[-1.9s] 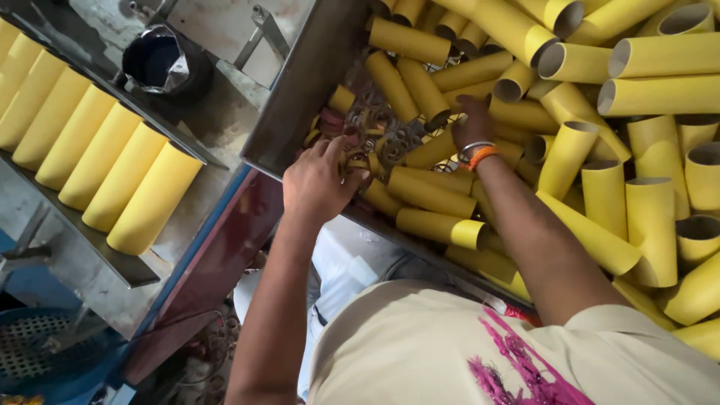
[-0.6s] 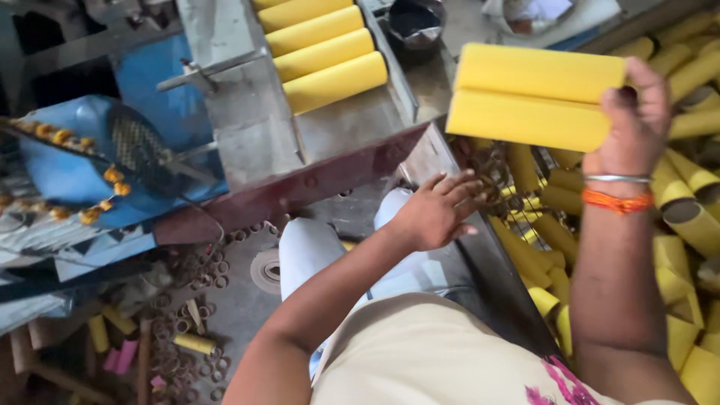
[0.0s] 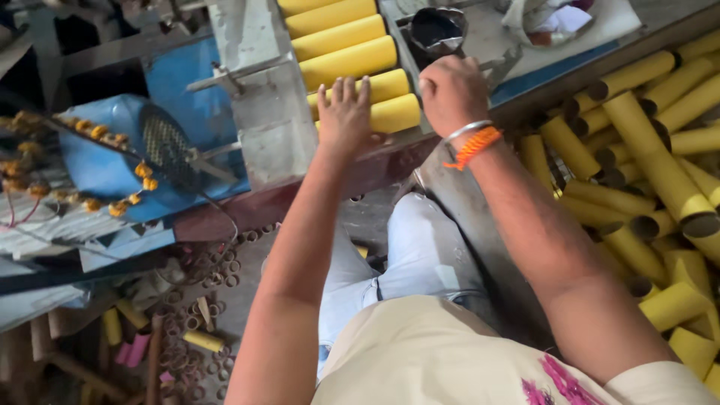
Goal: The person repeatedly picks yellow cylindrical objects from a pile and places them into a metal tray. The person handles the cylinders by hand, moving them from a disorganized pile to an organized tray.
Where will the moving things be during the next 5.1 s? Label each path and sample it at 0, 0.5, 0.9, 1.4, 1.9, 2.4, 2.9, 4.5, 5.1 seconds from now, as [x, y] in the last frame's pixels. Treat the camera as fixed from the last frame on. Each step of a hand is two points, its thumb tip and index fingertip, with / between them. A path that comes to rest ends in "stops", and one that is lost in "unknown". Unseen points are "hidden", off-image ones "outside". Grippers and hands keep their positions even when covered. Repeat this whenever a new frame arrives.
pair of yellow cardboard tubes: [369, 104] [354, 71] [354, 71] [354, 71] [354, 71] [354, 71] [354, 71] [354, 71] hidden
pair of yellow cardboard tubes: hidden hidden hidden hidden [598, 140] [433, 105] [373, 104] [336, 50] [336, 50]
pair of yellow cardboard tubes: hidden hidden hidden hidden hidden hidden hidden [641, 139] [515, 114]
left hand: [391, 143]/[365, 72] [518, 181]/[517, 122] [529, 203]/[537, 171] [529, 198]/[533, 167] [489, 177]/[486, 141] [367, 117]/[331, 78] [396, 148]/[374, 68] outside outside
right hand: [430, 82]/[427, 80] [547, 220]/[544, 207] [489, 245]/[479, 223] [544, 248]/[549, 236] [672, 128]/[681, 121] [488, 71]/[488, 52] [426, 70]/[433, 57] [703, 145]/[709, 139] [593, 94]/[601, 88]

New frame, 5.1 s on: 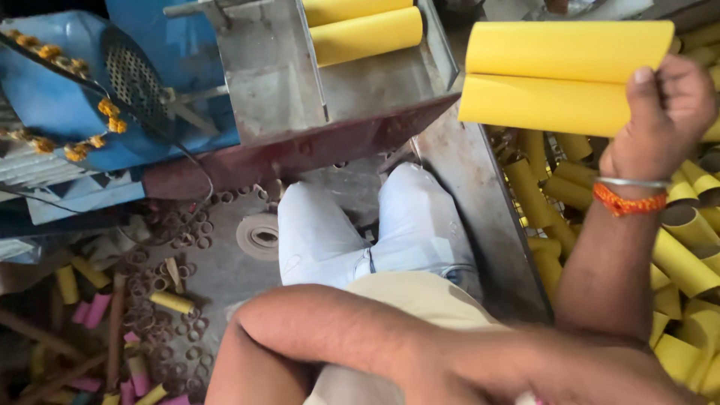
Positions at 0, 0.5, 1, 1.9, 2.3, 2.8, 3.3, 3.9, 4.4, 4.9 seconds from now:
pair of yellow cardboard tubes: [559, 77] [439, 49] outside stops
pair of yellow cardboard tubes: hidden hidden hidden hidden [539, 190] [594, 83] [424, 45] [381, 14] stops
left hand: outside outside [495, 252]/[510, 219] [552, 150]/[562, 127] [541, 188]/[550, 150] [441, 180]/[464, 164] [408, 92]/outside [457, 102]/[456, 24] [540, 166]/[549, 137] [542, 164]/[546, 137]
right hand: [645, 63]/[654, 58] [504, 14]/outside [548, 68]/[549, 63] [465, 212]/[460, 207] [569, 186]/[564, 177] [679, 75]/[705, 54] [478, 13]/outside [584, 140]/[584, 131] [508, 234]/[506, 215] [491, 252]/[480, 234]

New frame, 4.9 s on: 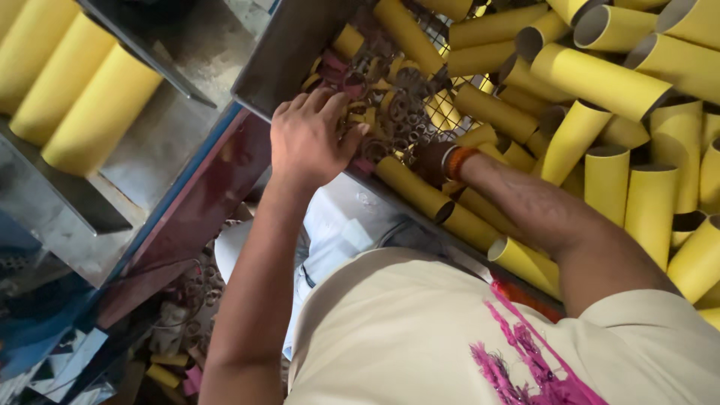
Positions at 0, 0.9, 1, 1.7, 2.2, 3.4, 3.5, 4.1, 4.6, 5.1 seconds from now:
pair of yellow cardboard tubes: hidden [351, 2] [294, 18] [136, 142] [63, 126] stops
pair of yellow cardboard tubes: hidden hidden hidden hidden hidden [394, 39] [358, 23] [192, 90] [146, 113] [79, 115]
left hand: [364, 125]/[347, 95] [245, 153]/[233, 133] [204, 173]/[192, 159] [190, 176]/[91, 122] [371, 150]/[350, 89] [275, 158]/[226, 116] [222, 182]/[176, 145] [131, 200]/[37, 192] [176, 180]/[55, 131] [257, 147]/[194, 88]
right hand: [436, 179]/[420, 166] outside outside [239, 57]/[213, 50] [481, 107]/[479, 87] [471, 3]/outside outside [218, 60]/[200, 23] [144, 88]/[114, 84] [435, 67]/[434, 54]

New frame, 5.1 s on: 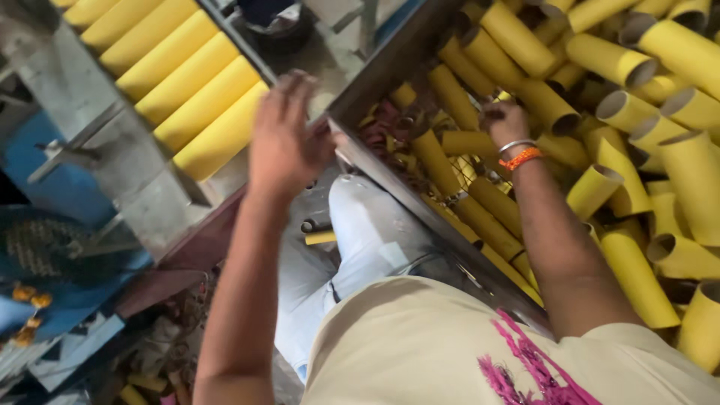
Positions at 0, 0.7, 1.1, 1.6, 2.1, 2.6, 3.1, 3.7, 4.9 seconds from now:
pair of yellow cardboard tubes: hidden hidden hidden [474, 93] [270, 91] [245, 116] [150, 57] stops
left hand: [339, 142]/[308, 86] [419, 131]/[400, 116] [417, 128]/[399, 119] [407, 144]/[389, 110] [246, 164]/[168, 109] [272, 153]/[218, 101] [418, 148]/[405, 125] [420, 155]/[406, 131] [240, 173]/[153, 117]
right hand: [475, 117]/[476, 107] [440, 71]/[443, 48] [458, 76]/[452, 64] [515, 74]/[518, 55] [274, 68]/[261, 46] [426, 87]/[426, 76] [443, 148]/[431, 136] [441, 161]/[425, 154] [260, 83]/[249, 55]

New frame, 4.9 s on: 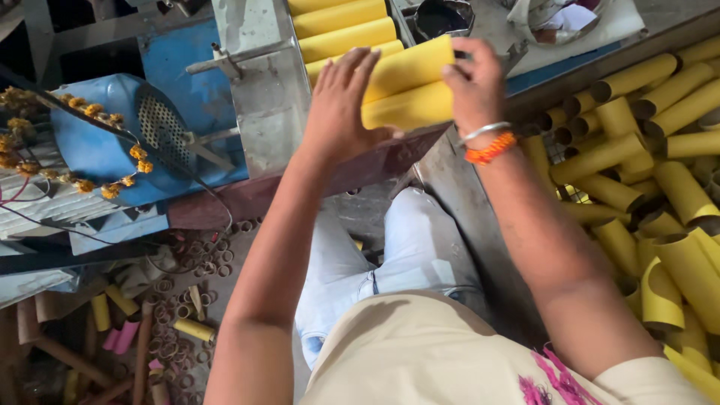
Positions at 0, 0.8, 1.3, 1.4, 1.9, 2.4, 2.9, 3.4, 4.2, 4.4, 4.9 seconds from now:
pair of yellow cardboard tubes: [405, 85] [362, 58] stops
pair of yellow cardboard tubes: hidden [605, 159] [607, 155] [615, 159] [626, 179] [645, 115] [435, 75] [377, 90] [351, 63] stops
pair of yellow cardboard tubes: hidden hidden hidden hidden hidden hidden hidden hidden [686, 207] [677, 214] [612, 191]
left hand: [394, 130]/[368, 52] [534, 181]/[549, 132] [535, 184]/[538, 162] [537, 184]/[540, 162] [538, 179]/[541, 167] [480, 145]/[475, 115] [371, 111]/[333, 56] [382, 128]/[362, 67] [517, 219]/[527, 183] [522, 219]/[530, 184] [539, 200]/[543, 159]
right hand: [443, 69]/[450, 44] [525, 239]/[534, 228] [554, 182]/[579, 185] [576, 184]/[604, 186] [598, 205]/[621, 185] [687, 123]/outside [486, 56]/[495, 25] [478, 100]/[486, 86] [611, 242]/[629, 227] [626, 261]/[647, 249] [664, 176]/[669, 153]

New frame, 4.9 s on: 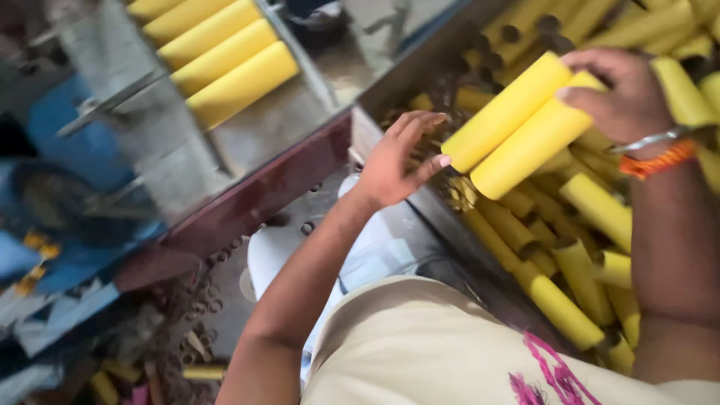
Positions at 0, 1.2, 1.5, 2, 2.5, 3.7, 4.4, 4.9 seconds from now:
pair of yellow cardboard tubes: [522, 124] [266, 102] [229, 78] stops
pair of yellow cardboard tubes: hidden hidden hidden hidden hidden [287, 94] [233, 102] [233, 102]
left hand: [443, 158]/[436, 115] [282, 143]/[246, 81] [307, 117]/[287, 67] [434, 144]/[430, 116] [429, 145]/[424, 130] [233, 136]/[180, 93] [336, 132]/[316, 79] [429, 142]/[412, 121]
right hand: [559, 96]/[561, 71] [332, 68]/[333, 55] [501, 124]/[502, 120] [455, 153]/[469, 134] [473, 138]/[476, 136] [331, 66]/[321, 51] [448, 151]/[449, 142] [481, 160]/[490, 151]

